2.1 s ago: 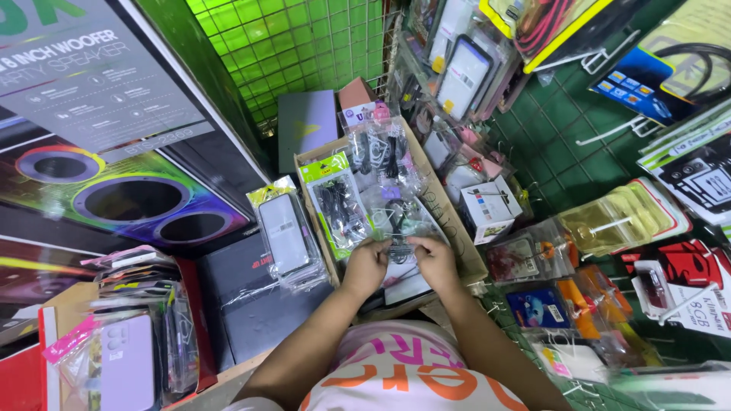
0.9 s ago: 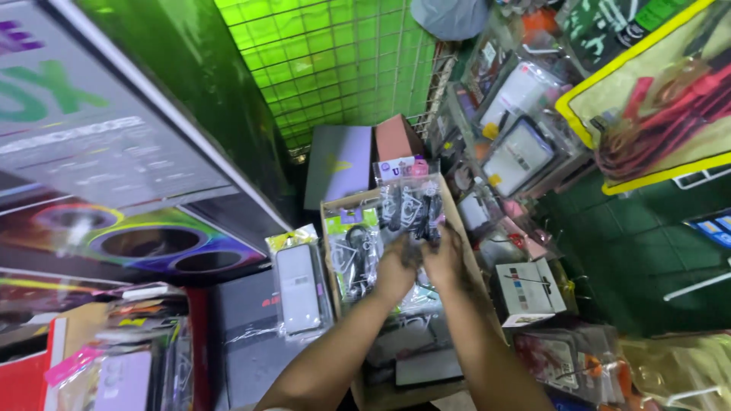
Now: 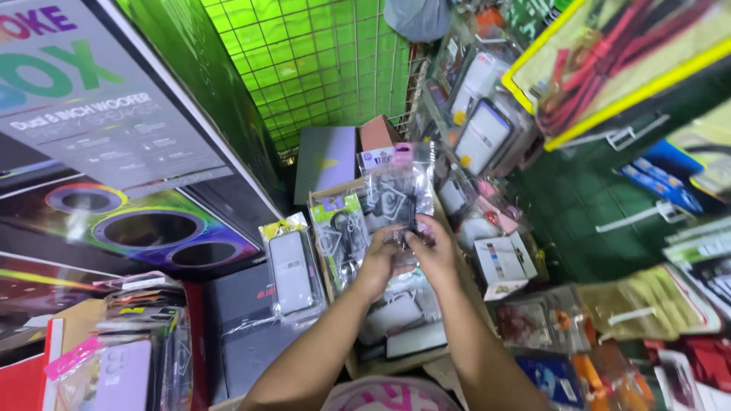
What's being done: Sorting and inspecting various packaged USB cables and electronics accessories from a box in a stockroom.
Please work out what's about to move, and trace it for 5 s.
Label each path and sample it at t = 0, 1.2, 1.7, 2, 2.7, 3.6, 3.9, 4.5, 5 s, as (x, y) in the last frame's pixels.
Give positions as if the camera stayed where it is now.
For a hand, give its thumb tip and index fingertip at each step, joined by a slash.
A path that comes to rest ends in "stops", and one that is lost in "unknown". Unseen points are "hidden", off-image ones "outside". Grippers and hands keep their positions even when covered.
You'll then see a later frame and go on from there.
clear plastic bag with pink tab: (397, 200) (388, 251) (383, 260) (378, 259) (364, 264) (370, 271) (370, 268) (378, 258) (368, 254)
coiled black cable: (416, 228) (423, 296) (404, 312) (414, 304) (427, 288) (413, 308) (413, 309) (418, 298) (430, 296)
left hand: (395, 248)/(402, 227) (393, 269)/(405, 266) (390, 271)/(405, 275) (389, 273)/(404, 274) (408, 287)/(407, 267) (411, 299)/(409, 278) (408, 295)/(406, 279) (406, 292)/(399, 292) (394, 281)/(395, 275)
right hand: (407, 237)/(415, 219) (420, 291)/(423, 281) (409, 310)/(402, 295) (411, 299)/(415, 287) (417, 285)/(424, 275) (423, 304)/(424, 289) (414, 303)/(419, 288) (417, 293)/(428, 284) (425, 292)/(433, 290)

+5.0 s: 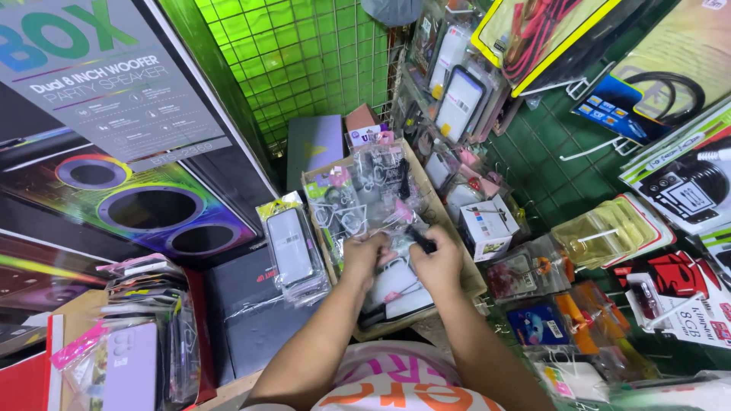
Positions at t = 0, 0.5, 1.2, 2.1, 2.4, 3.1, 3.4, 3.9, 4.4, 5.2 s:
clear plastic bag with pink tab: (360, 209) (358, 210) (354, 212) (345, 211) (344, 214) (344, 216) (346, 211) (359, 214) (374, 210) (379, 210)
coiled black cable: (420, 240) (423, 237) (408, 227) (430, 244) (427, 248) (416, 232) (404, 241) (403, 228) (397, 231) (392, 218)
left hand: (386, 238)/(387, 233) (399, 238)/(397, 231) (391, 233)/(387, 240) (373, 218)/(369, 213) (370, 218)/(368, 222) (369, 222)/(369, 226) (375, 227)/(373, 222) (387, 231)/(387, 221) (376, 211)/(400, 210) (386, 219)/(408, 222)
right hand: (416, 243)/(423, 240) (411, 244)/(422, 225) (398, 241)/(407, 233) (422, 237)/(423, 240) (421, 240)/(420, 245) (415, 242)/(419, 225) (413, 253)/(404, 231) (409, 236)/(414, 226) (397, 244)/(403, 229) (406, 246)/(397, 232)

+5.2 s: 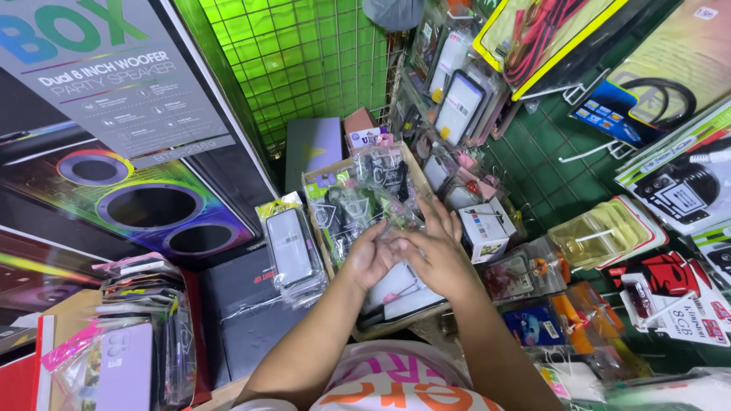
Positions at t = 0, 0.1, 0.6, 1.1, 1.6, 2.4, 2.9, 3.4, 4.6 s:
green-edged cable packet: (332, 210) (332, 210) (332, 210) (332, 210) (332, 210) (332, 210) (332, 210) (339, 225) (372, 209)
clear pink-tabbed packet with cable: hidden hidden (339, 214) (339, 214) (339, 214) (339, 214) (339, 214) (340, 224) (375, 207)
clear plastic bag with pink tab: (377, 211) (377, 215) (388, 227) (394, 240) (400, 241) (400, 245) (401, 230) (354, 229) (383, 210)
coiled black cable: (391, 219) (391, 221) (393, 228) (394, 233) (397, 232) (400, 240) (405, 226) (350, 223) (380, 214)
left hand: (384, 221)/(406, 224) (382, 222)/(399, 223) (382, 248)/(409, 243) (380, 283)/(390, 266) (398, 263)/(389, 259) (384, 273)/(380, 253) (394, 256)/(393, 255) (343, 261)/(328, 239) (338, 209)/(322, 201)
right hand: (404, 247)/(395, 233) (404, 252)/(401, 240) (420, 253)/(412, 237) (420, 276)/(413, 265) (419, 255)/(422, 259) (425, 271)/(419, 251) (429, 248)/(424, 231) (373, 258)/(382, 228) (393, 213)/(377, 217)

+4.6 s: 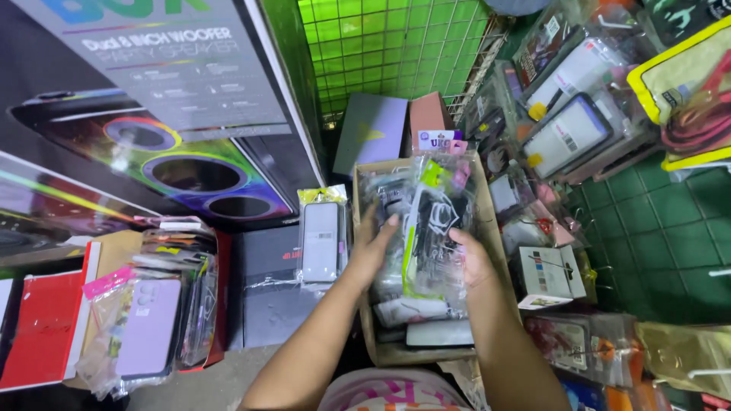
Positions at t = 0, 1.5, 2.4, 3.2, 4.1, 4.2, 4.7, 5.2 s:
green-edged cable packet: (434, 232) (259, 231) (265, 252) stops
clear pink-tabbed packet with cable: (437, 228) (245, 227) hidden hidden hidden hidden hidden hidden
clear plastic bag with pink tab: (441, 226) (269, 228) (267, 251) stops
coiled black cable: (436, 228) (275, 230) hidden hidden hidden hidden hidden hidden
clear plastic bag with pink tab: (449, 175) (449, 175) (449, 175) (446, 181) (446, 195) (437, 200) (449, 208) (447, 208)
coiled black cable: hidden hidden hidden (468, 203) (529, 261) (537, 271) (531, 276) (498, 281)
left hand: (395, 219)/(377, 200) (255, 243)/(230, 234) (365, 235)/(370, 223) (456, 225)/(454, 223) (452, 243)/(459, 237) (455, 255)/(460, 251) (465, 267)/(469, 244) (471, 251)/(469, 252)
right hand: (451, 232)/(431, 230) (273, 258)/(287, 237) (386, 244)/(388, 230) (456, 209)/(463, 199) (509, 253)/(512, 239) (523, 257)/(525, 243) (511, 267)/(515, 263) (495, 283)/(498, 274)

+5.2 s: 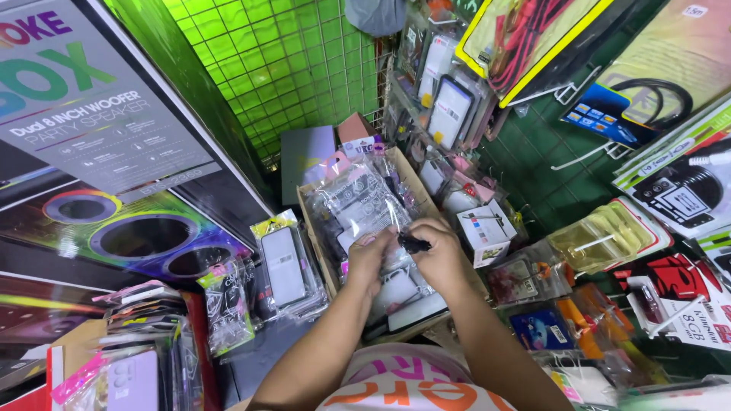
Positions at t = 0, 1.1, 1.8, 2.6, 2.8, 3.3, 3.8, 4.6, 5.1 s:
clear plastic bag with pink tab: (363, 203) (360, 208) (338, 204) (334, 213) (345, 210) (356, 216) (360, 216) (385, 230) (398, 236)
coiled black cable: (413, 243) (426, 249) (413, 247) (404, 239) (405, 233) (394, 233) (391, 232) (402, 228) (402, 240)
left hand: (393, 230)/(393, 233) (366, 219)/(380, 223) (373, 225)/(369, 221) (367, 222)/(371, 218) (381, 226)/(382, 217) (396, 235)/(399, 232) (396, 237)/(401, 237) (403, 244)/(410, 239) (400, 248)/(420, 253)
right hand: (413, 246)/(411, 237) (404, 251)/(404, 236) (412, 257)/(411, 239) (403, 245)/(405, 234) (416, 245)/(410, 223) (416, 250)/(404, 229) (416, 246)/(423, 232) (411, 255)/(399, 237) (428, 247)/(424, 235)

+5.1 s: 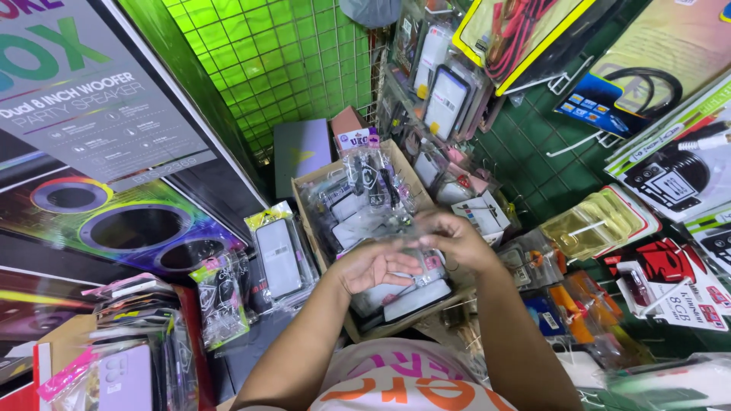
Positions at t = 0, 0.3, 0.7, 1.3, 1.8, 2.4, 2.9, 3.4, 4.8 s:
clear plastic bag with pink tab: (394, 228) (398, 231) (403, 229) (409, 233) (403, 234) (404, 233) (396, 249) (370, 252) (198, 297)
coiled black cable: (398, 232) (398, 238) (406, 234) hidden hidden hidden hidden (377, 267) (202, 313)
left hand: (397, 240)/(417, 246) (372, 225)/(381, 230) (387, 227)/(392, 231) (393, 220)/(386, 227) (391, 233)/(374, 211) (399, 243)/(365, 209) (386, 262)/(371, 224) (360, 303)/(362, 272) (198, 339)/(160, 322)
right hand: (425, 239)/(420, 228) (428, 234)/(425, 229) (433, 231)/(432, 223) (432, 213)/(433, 220) (422, 228)/(438, 231) (414, 235)/(439, 208) (422, 234)/(408, 237) (385, 213)/(378, 206) (229, 325)/(228, 298)

